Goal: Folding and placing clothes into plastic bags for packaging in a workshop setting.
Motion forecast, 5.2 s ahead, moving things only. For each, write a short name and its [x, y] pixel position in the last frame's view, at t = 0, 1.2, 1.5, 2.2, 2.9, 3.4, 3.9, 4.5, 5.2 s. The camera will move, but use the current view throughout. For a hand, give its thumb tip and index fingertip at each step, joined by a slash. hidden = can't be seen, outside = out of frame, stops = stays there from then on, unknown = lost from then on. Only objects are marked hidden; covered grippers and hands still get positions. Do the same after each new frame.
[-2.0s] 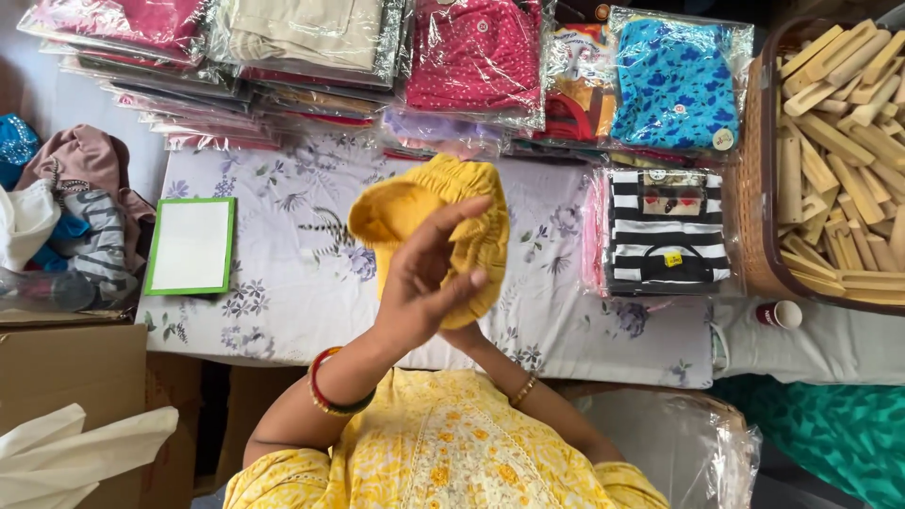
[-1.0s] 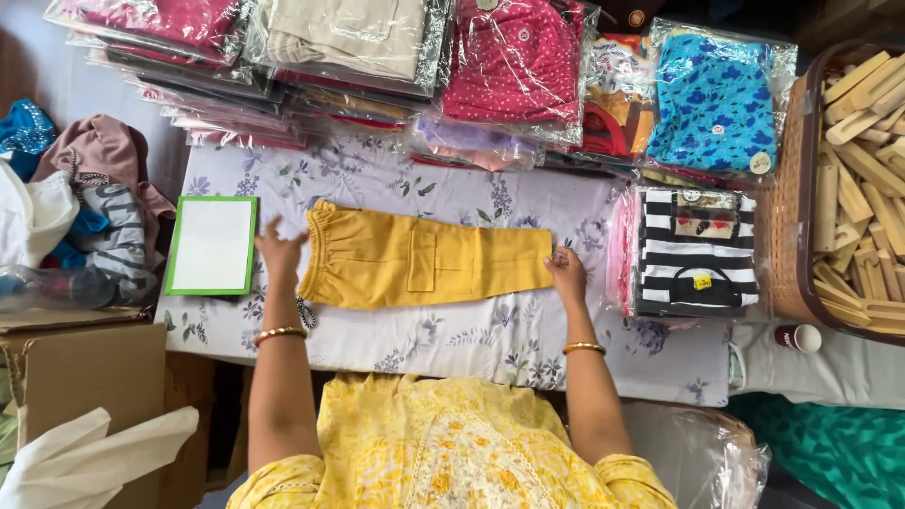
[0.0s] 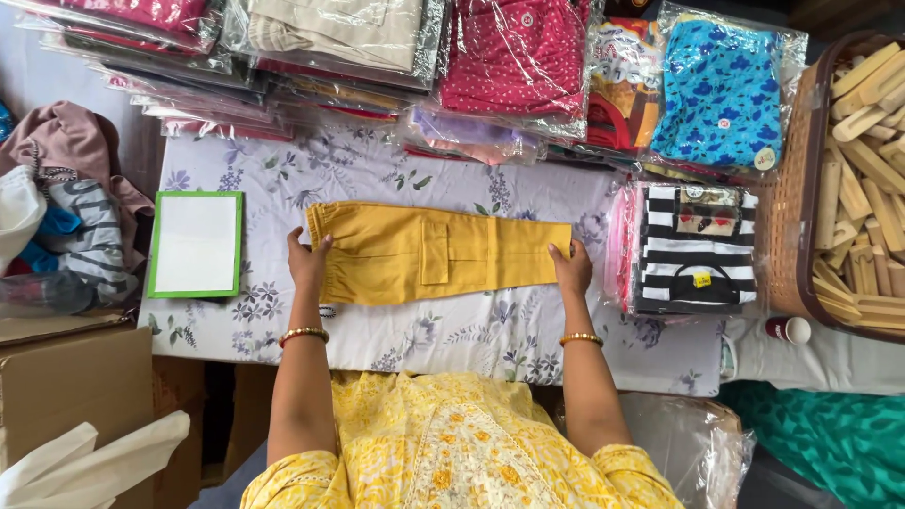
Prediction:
mustard yellow cargo pants: [436, 253] [446, 235] [447, 216] [443, 235] [438, 241] [443, 245] [442, 244] [413, 243] [416, 243]
left hand: [330, 238]/[306, 230] [350, 200]/[348, 168] [338, 172]/[338, 164] [306, 279]/[326, 264] [380, 257]/[367, 220] [337, 177]/[309, 159] [420, 259]/[419, 238] [447, 254]/[436, 220] [436, 265]/[439, 245]
right hand: [552, 245]/[568, 243] [550, 227]/[555, 200] [570, 213]/[577, 203] [571, 279]/[565, 269] [539, 249]/[561, 222] [546, 251]/[569, 226] [558, 256]/[576, 251] [479, 274]/[491, 253] [481, 260]/[492, 249]

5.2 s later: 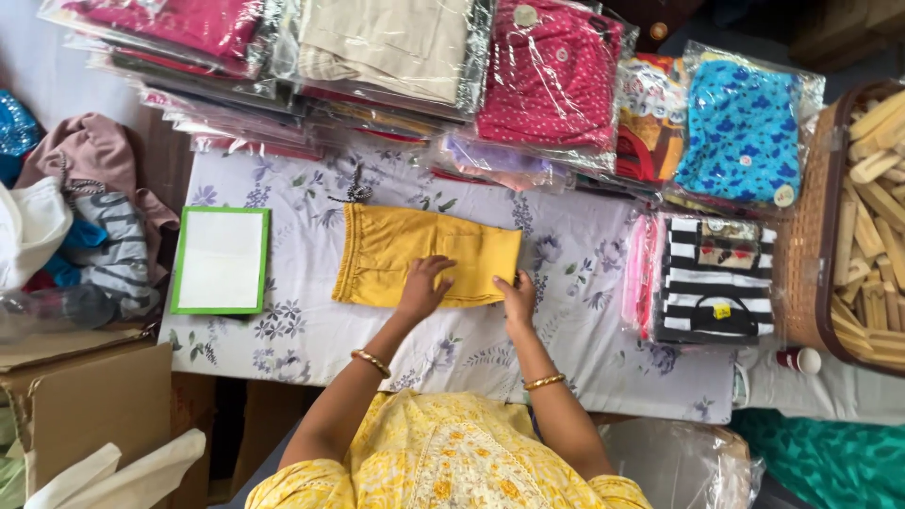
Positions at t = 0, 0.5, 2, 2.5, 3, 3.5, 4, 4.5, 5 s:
mustard yellow cargo pants: [427, 257] [392, 255] [465, 276] [467, 279] [466, 276] [465, 277] [461, 275] stops
left hand: [447, 280]/[450, 260] [367, 258]/[361, 237] [410, 243]/[411, 231] [413, 241]/[412, 235] [435, 266]/[431, 247] [433, 269]/[430, 239] [399, 252]/[405, 243] [428, 246]/[436, 215] [463, 273]/[452, 238]
right hand: [492, 276]/[501, 265] [405, 293]/[409, 268] [429, 287]/[435, 252] [440, 279]/[447, 263] [447, 272]/[452, 259] [444, 272]/[450, 259] [415, 295]/[430, 263] [456, 274]/[466, 246] [457, 272]/[472, 239]

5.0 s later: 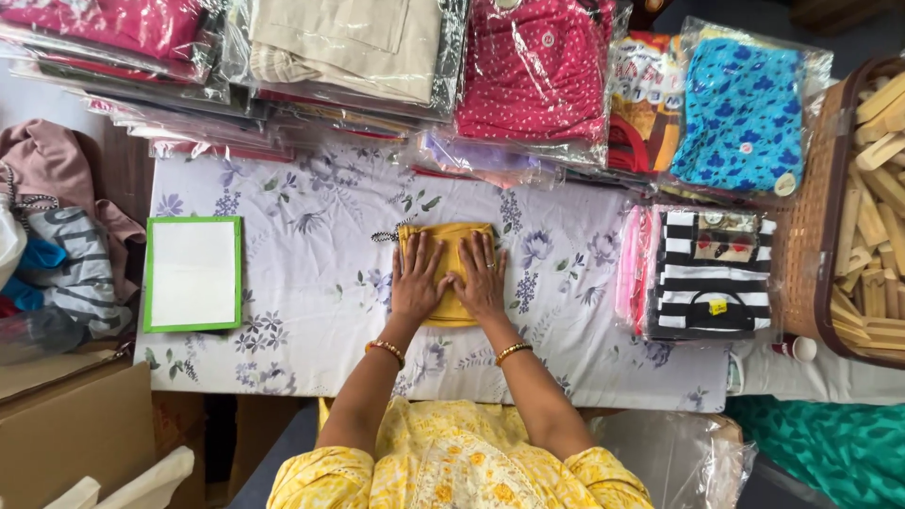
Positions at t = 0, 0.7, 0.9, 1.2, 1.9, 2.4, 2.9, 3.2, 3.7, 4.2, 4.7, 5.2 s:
left hand: [453, 276]/[441, 239] [443, 278]/[432, 244] [400, 299]/[386, 272] [390, 310]/[379, 285] [437, 319]/[439, 290] [421, 308]/[414, 279] [406, 298]/[392, 273] [419, 310]/[409, 283] [427, 314]/[420, 278] [422, 321]/[419, 282] [422, 325]/[417, 288] [408, 306]/[383, 277]
right hand: [448, 274]/[462, 240] [463, 290]/[475, 252] [556, 339]/[563, 322] [634, 427]/[674, 445] [583, 427]/[591, 422] [635, 425]/[641, 429] [659, 452]/[659, 454] [697, 475]/[697, 476] [620, 451]/[628, 432] [600, 426]/[601, 416] [587, 421]/[587, 421] [591, 428]/[599, 434]

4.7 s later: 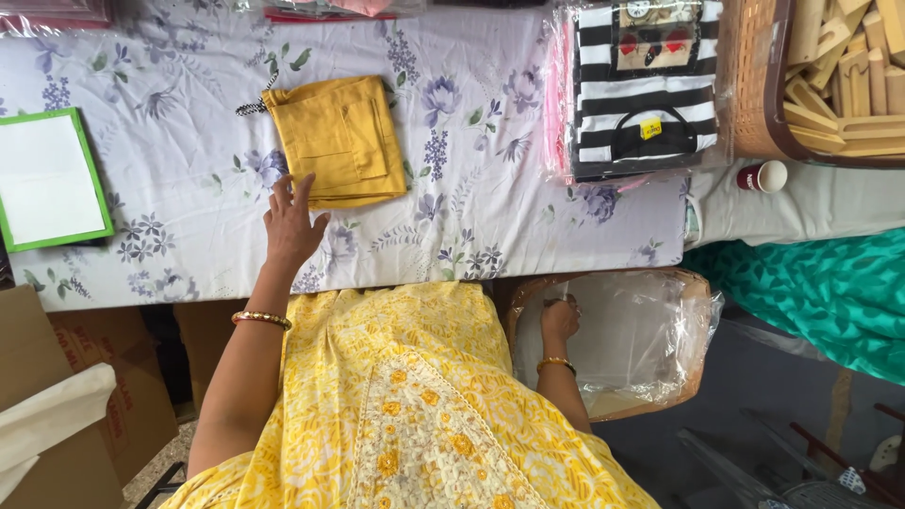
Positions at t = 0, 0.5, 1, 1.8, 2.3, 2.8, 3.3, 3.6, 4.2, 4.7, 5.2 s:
mustard yellow cargo pants: [337, 143] [337, 143] [329, 172] [218, 225] [216, 232] [369, 180] [374, 154] [429, 161] [457, 202] [398, 257] [460, 237]
clear plastic bag: [619, 336] [610, 345] [594, 345] [369, 182] [376, 182] [376, 182] [376, 182] [376, 187] [374, 179] [383, 158] [377, 163]
left hand: [327, 218]/[310, 174] [308, 199]/[267, 168] [314, 194]/[294, 181] [200, 237]/[188, 228] [201, 238]/[188, 229] [348, 208]/[329, 183] [384, 194]/[381, 166] [386, 252]/[384, 223] [379, 222]/[376, 220] [373, 205]/[373, 206] [373, 202]/[374, 208]
right hand: [547, 302]/[548, 302] [549, 307]/[558, 312] [561, 283]/[558, 290] [370, 141]/[373, 132] [281, 232]/[292, 208] [419, 179]/[424, 161] [389, 193]/[399, 156] [447, 191]/[457, 170] [472, 232]/[486, 210] [435, 285]/[436, 261] [471, 259]/[480, 240]

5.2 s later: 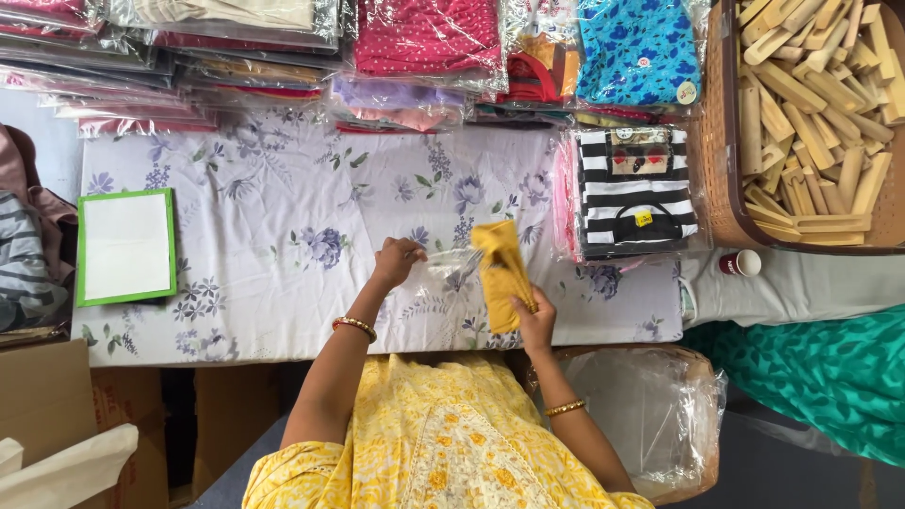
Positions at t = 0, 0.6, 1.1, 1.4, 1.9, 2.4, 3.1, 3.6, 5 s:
mustard yellow cargo pants: [502, 274] [490, 262] [480, 267] [449, 260] [433, 243] [422, 247] [425, 248] [428, 245] [412, 202]
left hand: [423, 252]/[423, 257] [447, 259]/[452, 252] [439, 275]/[463, 240] [436, 291]/[468, 257] [447, 311]/[478, 284] [444, 307]/[469, 280] [433, 319]/[461, 294] stops
right hand: [509, 297]/[516, 281] [502, 290]/[512, 272] [491, 290]/[499, 271] [468, 283]/[472, 264] [458, 280]/[459, 278] [431, 286]/[432, 263] [416, 261]/[417, 230] [412, 266]/[408, 232] [372, 206]/[364, 180]

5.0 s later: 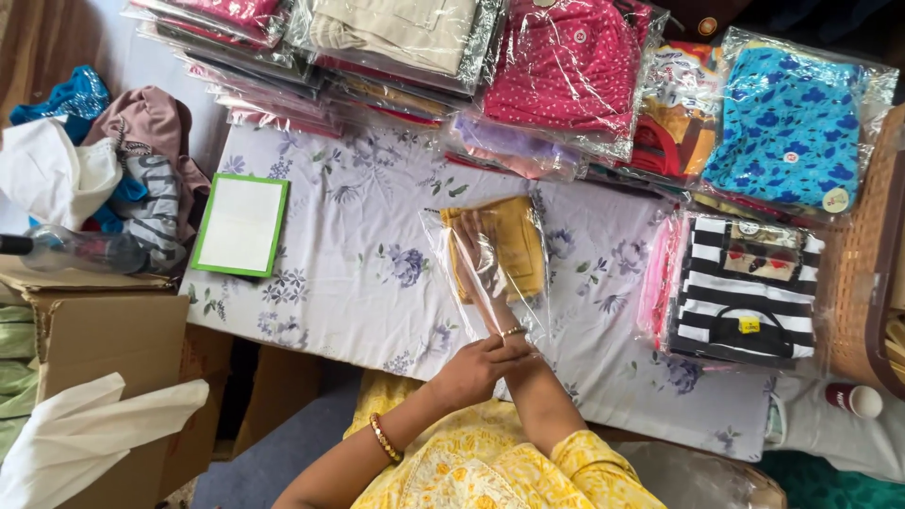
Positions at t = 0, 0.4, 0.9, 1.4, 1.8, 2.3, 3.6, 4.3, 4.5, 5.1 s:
mustard yellow cargo pants: [495, 250] [490, 251] [491, 257] [482, 262] [482, 267] [492, 258] [480, 270] [475, 265] [475, 265] [480, 273]
clear plastic bag: [491, 271] [487, 272] [487, 286] [483, 280] [481, 279] [490, 265] [480, 273] [473, 266] [474, 266] [479, 276]
left hand: [493, 375]/[533, 356] [493, 371]/[531, 350] [496, 349]/[503, 337] [476, 272]/[466, 236] [471, 269]/[461, 231] [438, 318]/[424, 300] [479, 268]/[476, 234] [473, 261]/[468, 227] [473, 261]/[467, 228] [412, 284]/[402, 273]
right hand: [456, 247]/[456, 222] [447, 249]/[445, 214] [488, 334]/[486, 311] [581, 313]/[574, 307] [523, 309]/[526, 284] [548, 310]/[556, 291] [482, 293]/[492, 260] [478, 287]/[490, 255] [478, 287]/[490, 255] [549, 304]/[555, 296]

